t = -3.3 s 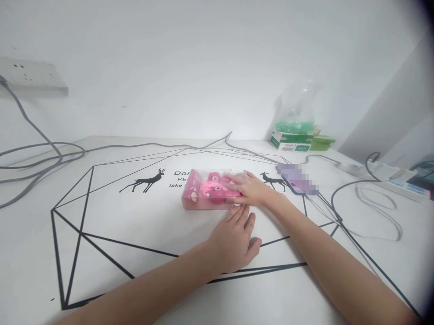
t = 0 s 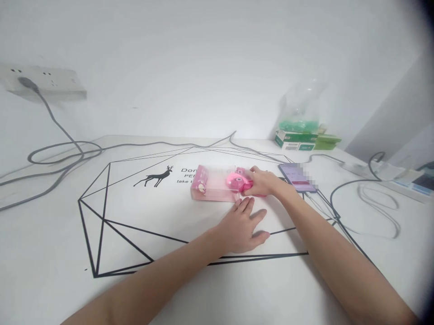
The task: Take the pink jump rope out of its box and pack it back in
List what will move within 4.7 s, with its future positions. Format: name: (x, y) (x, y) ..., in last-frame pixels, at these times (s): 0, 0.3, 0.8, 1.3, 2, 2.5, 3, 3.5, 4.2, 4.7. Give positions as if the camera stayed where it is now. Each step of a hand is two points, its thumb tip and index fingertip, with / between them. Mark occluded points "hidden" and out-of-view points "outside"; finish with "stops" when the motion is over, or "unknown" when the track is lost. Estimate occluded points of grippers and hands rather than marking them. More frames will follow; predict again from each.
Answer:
pink jump rope: (241, 182) (245, 180) (255, 164) (250, 156) (230, 165) (223, 160) (226, 168) stops
clear pink plastic box: (215, 184) (215, 185) (215, 186) (210, 192) stops
left hand: (268, 236)/(266, 213) (271, 235)/(266, 211) (269, 234)/(268, 214) (252, 208)/(256, 195) (232, 166)/(220, 146) (221, 156)/(210, 138) (222, 163)/(215, 144) (223, 162)/(216, 143) (210, 149)/(211, 142) (210, 149)/(217, 145)
right hand: (244, 194)/(239, 173) (246, 192)/(247, 174) (256, 178)/(257, 158) (254, 174)/(256, 153) (229, 182)/(235, 163) (234, 161)/(233, 152) (230, 176)/(226, 173) (227, 189)/(226, 175) stops

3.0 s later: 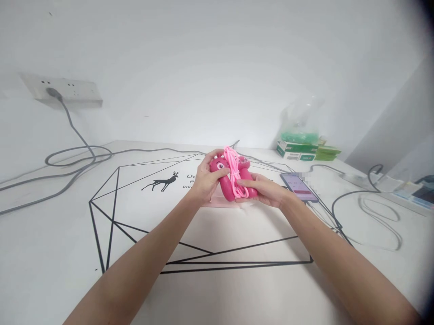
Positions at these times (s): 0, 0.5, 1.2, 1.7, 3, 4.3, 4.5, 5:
left hand: (230, 170)/(224, 152) (230, 170)/(224, 152) (219, 157)/(219, 150) (219, 157)/(225, 154) (224, 165)/(222, 149) (216, 157)/(220, 150) (207, 154)/(218, 149) (231, 164)/(230, 154)
right hand: (238, 183)/(233, 179) (234, 195)/(232, 181) (235, 193)/(232, 181) (236, 193)/(233, 182) (241, 191)/(231, 187) (229, 192)/(227, 182) stops

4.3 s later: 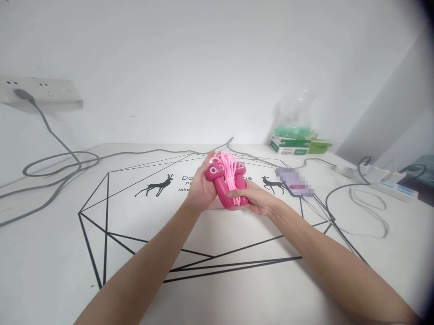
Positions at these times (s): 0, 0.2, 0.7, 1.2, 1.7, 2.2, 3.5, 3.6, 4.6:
pink jump rope: (229, 180) (230, 178) (231, 178) (227, 180) (227, 178) (227, 180) (229, 184) (229, 184) (216, 179)
left hand: (211, 160)/(214, 152) (201, 157)/(212, 151) (227, 167)/(226, 156) (224, 169)/(217, 157) (220, 167)/(214, 151) (223, 169)/(214, 153) (216, 162)/(216, 156) (216, 163)/(217, 156) (202, 165)/(194, 161)
right hand: (227, 195)/(224, 185) (229, 193)/(225, 183) (229, 194)/(225, 182) (229, 189)/(222, 184) (239, 193)/(225, 185) (234, 191)/(224, 187) (229, 201)/(223, 189) (229, 202)/(223, 192) (232, 173)/(224, 174)

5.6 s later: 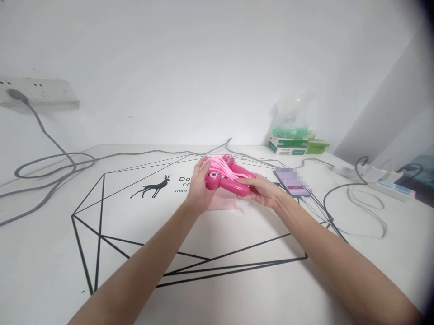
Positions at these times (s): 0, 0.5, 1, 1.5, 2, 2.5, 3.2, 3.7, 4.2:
pink jump rope: (228, 176) (228, 184) (230, 185) (232, 184) (231, 186) (246, 178) (258, 178) (259, 178) (267, 169)
left hand: (210, 161)/(210, 159) (221, 168)/(216, 168) (218, 169)/(210, 168) (218, 171)/(210, 171) (221, 172)/(211, 169) (236, 183)/(231, 170) (246, 198)/(238, 207) (242, 211)/(236, 208) (239, 210)/(237, 186)

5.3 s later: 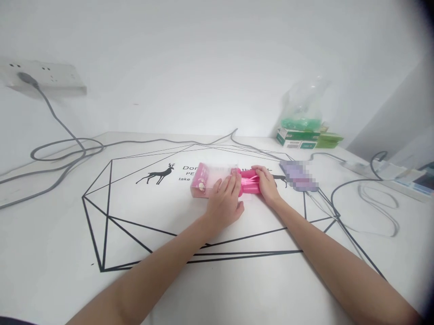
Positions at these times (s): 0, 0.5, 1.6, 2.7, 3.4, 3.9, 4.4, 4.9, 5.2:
pink jump rope: (247, 181) (240, 181) (235, 182) (232, 182) (225, 180) (223, 180) stops
left hand: (240, 201)/(241, 177) (241, 208)/(244, 177) (232, 197)/(234, 177) stops
right hand: (258, 170)/(251, 169) (243, 184)/(241, 170) (243, 186)/(246, 169) (241, 190)/(242, 174) (241, 187)/(237, 182) (234, 192)/(230, 181) (234, 190)/(229, 185) (232, 191)/(227, 188) (232, 191)/(227, 189)

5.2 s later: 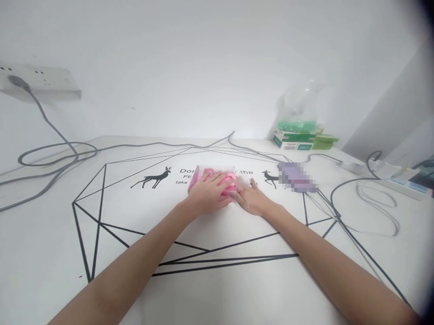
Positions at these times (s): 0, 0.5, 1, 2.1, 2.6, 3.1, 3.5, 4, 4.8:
left hand: (231, 198)/(233, 178) (231, 198)/(233, 179) (243, 199)/(235, 178) (237, 188)/(235, 174) (235, 188)/(237, 177) (235, 188)/(238, 177) (236, 189)/(241, 178) (238, 191)/(244, 178) (239, 189)/(238, 181)
right hand: (231, 194)/(225, 192) (233, 193)/(228, 190) (242, 185)/(236, 174) (239, 187)/(234, 173) (242, 177)/(232, 164) (238, 175)/(232, 168) (242, 179)/(237, 173) (242, 184)/(235, 186) (241, 185)/(234, 178)

